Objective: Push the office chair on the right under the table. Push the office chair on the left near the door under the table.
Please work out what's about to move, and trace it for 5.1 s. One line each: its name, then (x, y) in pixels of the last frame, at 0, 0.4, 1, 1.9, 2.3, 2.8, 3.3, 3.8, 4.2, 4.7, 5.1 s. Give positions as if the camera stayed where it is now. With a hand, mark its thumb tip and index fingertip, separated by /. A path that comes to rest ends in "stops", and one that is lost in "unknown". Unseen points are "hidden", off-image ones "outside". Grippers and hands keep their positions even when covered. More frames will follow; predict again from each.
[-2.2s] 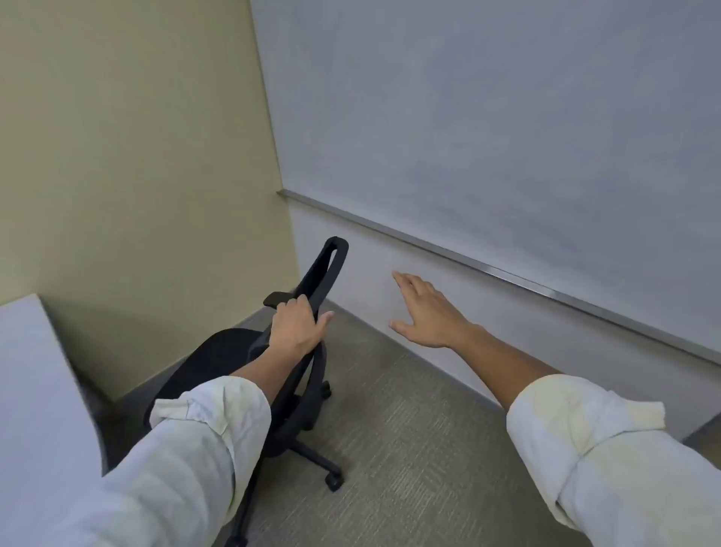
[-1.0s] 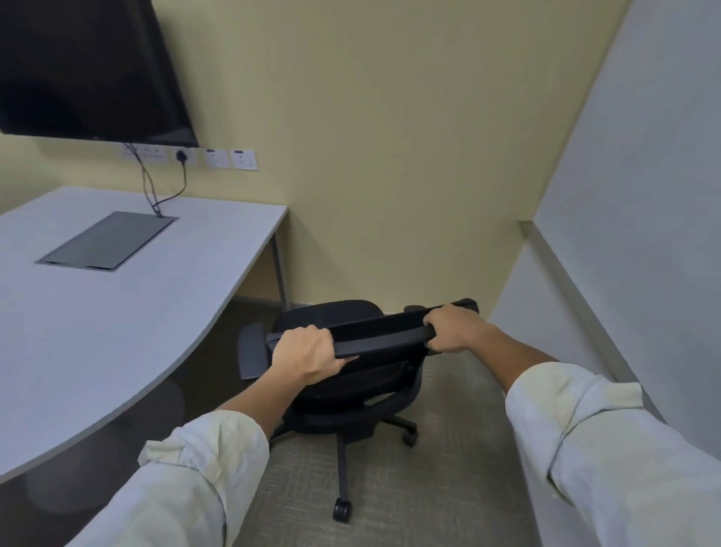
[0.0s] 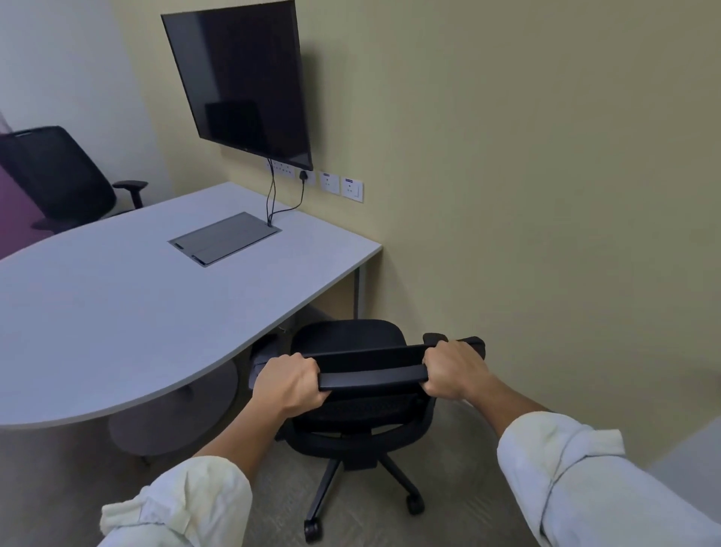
black office chair: (358, 397) (363, 359) (368, 321) (333, 277) (343, 270) (348, 269) (348, 269) hidden hidden hidden hidden
left hand: (329, 382)/(306, 387) (329, 353)/(308, 362) (345, 313)/(333, 320) (322, 266)/(313, 272) (329, 260)/(314, 270) (300, 247)/(275, 249) (109, 305)/(50, 319) outside outside outside outside
right hand: (432, 379)/(439, 377) (416, 336)/(422, 333) (410, 286)/(411, 284) (372, 244)/(371, 243) (373, 241)/(372, 242) (307, 243)/(298, 236) (143, 289)/(113, 257) outside outside outside outside

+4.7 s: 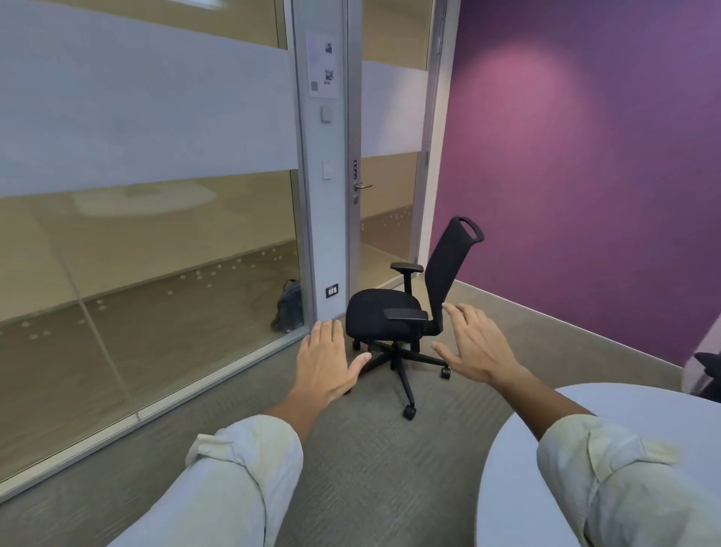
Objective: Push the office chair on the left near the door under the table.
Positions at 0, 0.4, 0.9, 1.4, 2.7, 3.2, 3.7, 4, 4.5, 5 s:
black office chair: (406, 311) (406, 311) (406, 311) (406, 311) (418, 297) (411, 305) (394, 303) (376, 298) (376, 302) (380, 319)
left hand: (369, 349)/(336, 320) (366, 290)/(346, 272) (398, 250)/(383, 237) (436, 231)/(422, 222) (484, 236)/(473, 238) (479, 237)/(471, 240) (455, 234)/(448, 237) (430, 234)/(423, 238) (430, 237)/(424, 241) (446, 245)/(442, 250)
right hand: (432, 340)/(447, 304) (414, 292)/(429, 268) (438, 253)/(451, 238) (476, 235)/(482, 220) (489, 230)/(478, 218) (470, 232)/(467, 230) (449, 231)/(452, 228) (430, 230)/(434, 228) (433, 228)/(434, 227) (441, 234)/(441, 233)

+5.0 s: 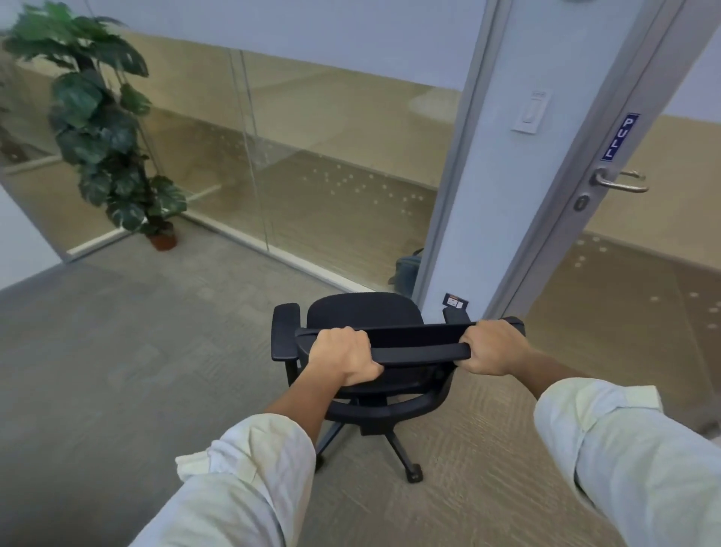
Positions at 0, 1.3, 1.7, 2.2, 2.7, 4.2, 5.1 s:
black office chair: (377, 367) (287, 327) (239, 297) (253, 272) (268, 273) (240, 313) (201, 335)
left hand: (379, 364)/(356, 359) (268, 321)/(245, 335) (218, 288)/(198, 302) (252, 256)/(239, 267) (279, 261)/(274, 274) (252, 288)/(258, 307) (214, 309)/(224, 325)
right hand: (456, 353)/(479, 357) (319, 287)/(336, 279) (268, 258)/(281, 250) (275, 227)/(282, 220) (287, 224)/(289, 216) (223, 254)/(220, 245) (185, 270)/(179, 264)

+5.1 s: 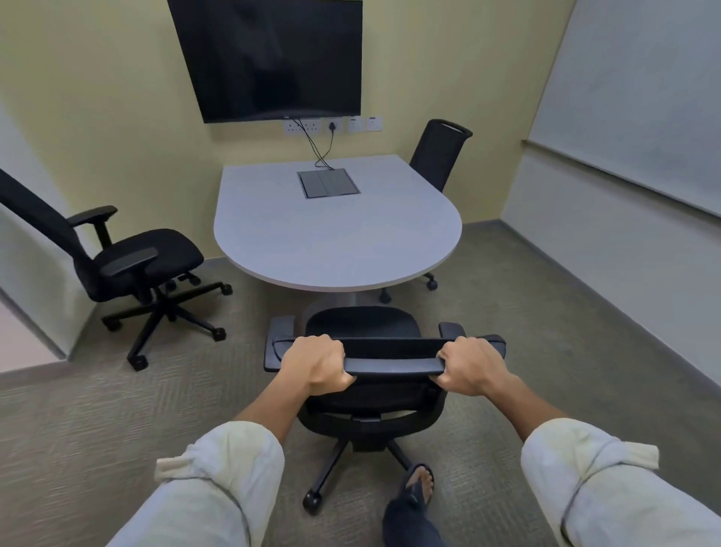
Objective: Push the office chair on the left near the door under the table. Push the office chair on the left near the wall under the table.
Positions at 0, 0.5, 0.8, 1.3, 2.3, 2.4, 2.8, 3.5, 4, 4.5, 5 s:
black office chair: (372, 383) (392, 383) (412, 386) (425, 389) (421, 319) (416, 310) (393, 288) (372, 286) (374, 289) (289, 314) (289, 314)
left hand: (351, 372)/(327, 374) (381, 378)/(359, 380) (397, 385)/(373, 386) (400, 392)/(376, 391) (400, 315)/(381, 320) (395, 306)/(377, 311) (370, 277)/(354, 279) (359, 273)/(341, 275) (356, 244)/(337, 251) (241, 241)/(221, 240) (83, 222)/(56, 215)
right hand: (434, 373)/(454, 374) (466, 374)/(483, 373) (481, 376)/(494, 375) (485, 377)/(496, 375) (469, 305)/(474, 306) (462, 297)/(468, 297) (431, 270)/(440, 268) (412, 268)/(428, 265) (407, 255)/(411, 250) (302, 234)/(299, 220) (160, 213)/(163, 197)

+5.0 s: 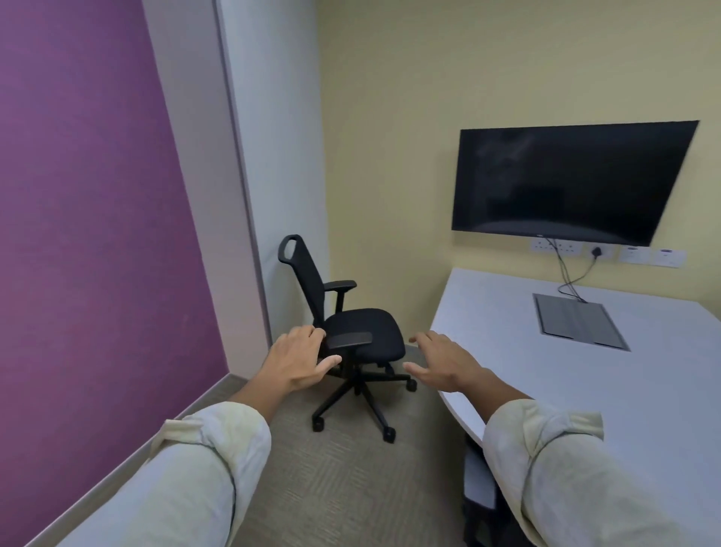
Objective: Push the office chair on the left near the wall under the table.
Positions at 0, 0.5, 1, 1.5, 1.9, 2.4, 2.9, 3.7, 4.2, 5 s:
black office chair: (347, 333) (347, 333) (347, 333) (283, 268) (296, 265) (298, 270) (288, 265) (331, 263) (359, 265) (395, 259)
left hand: (339, 352)/(322, 334) (294, 295)/(282, 284) (256, 260)/(246, 253) (242, 241)/(241, 228) (260, 241)/(262, 229) (282, 256)/(287, 250) (286, 256)/(286, 254) (326, 247)/(326, 247) (360, 253)/(360, 253) (402, 249)/(402, 248)
right hand: (405, 361)/(411, 338) (335, 298)/(342, 284) (290, 255)/(301, 249) (266, 235)/(278, 234) (274, 241)/(287, 244) (283, 261)/(288, 264) (284, 262)/(286, 264) (314, 257)/(318, 261) (351, 259)/(352, 261) (395, 256)/(392, 256)

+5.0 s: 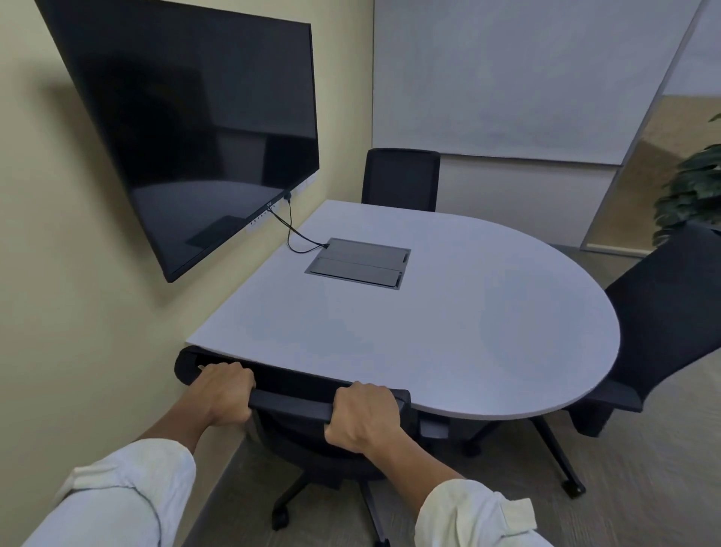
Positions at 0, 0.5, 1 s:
black office chair: (315, 426) (295, 391) (298, 398)
left hand: (236, 404)/(232, 403) (222, 369)/(218, 366) (255, 379)/(251, 365)
right hand: (333, 419)/(348, 424) (304, 379)/(318, 379) (307, 387)/(320, 380)

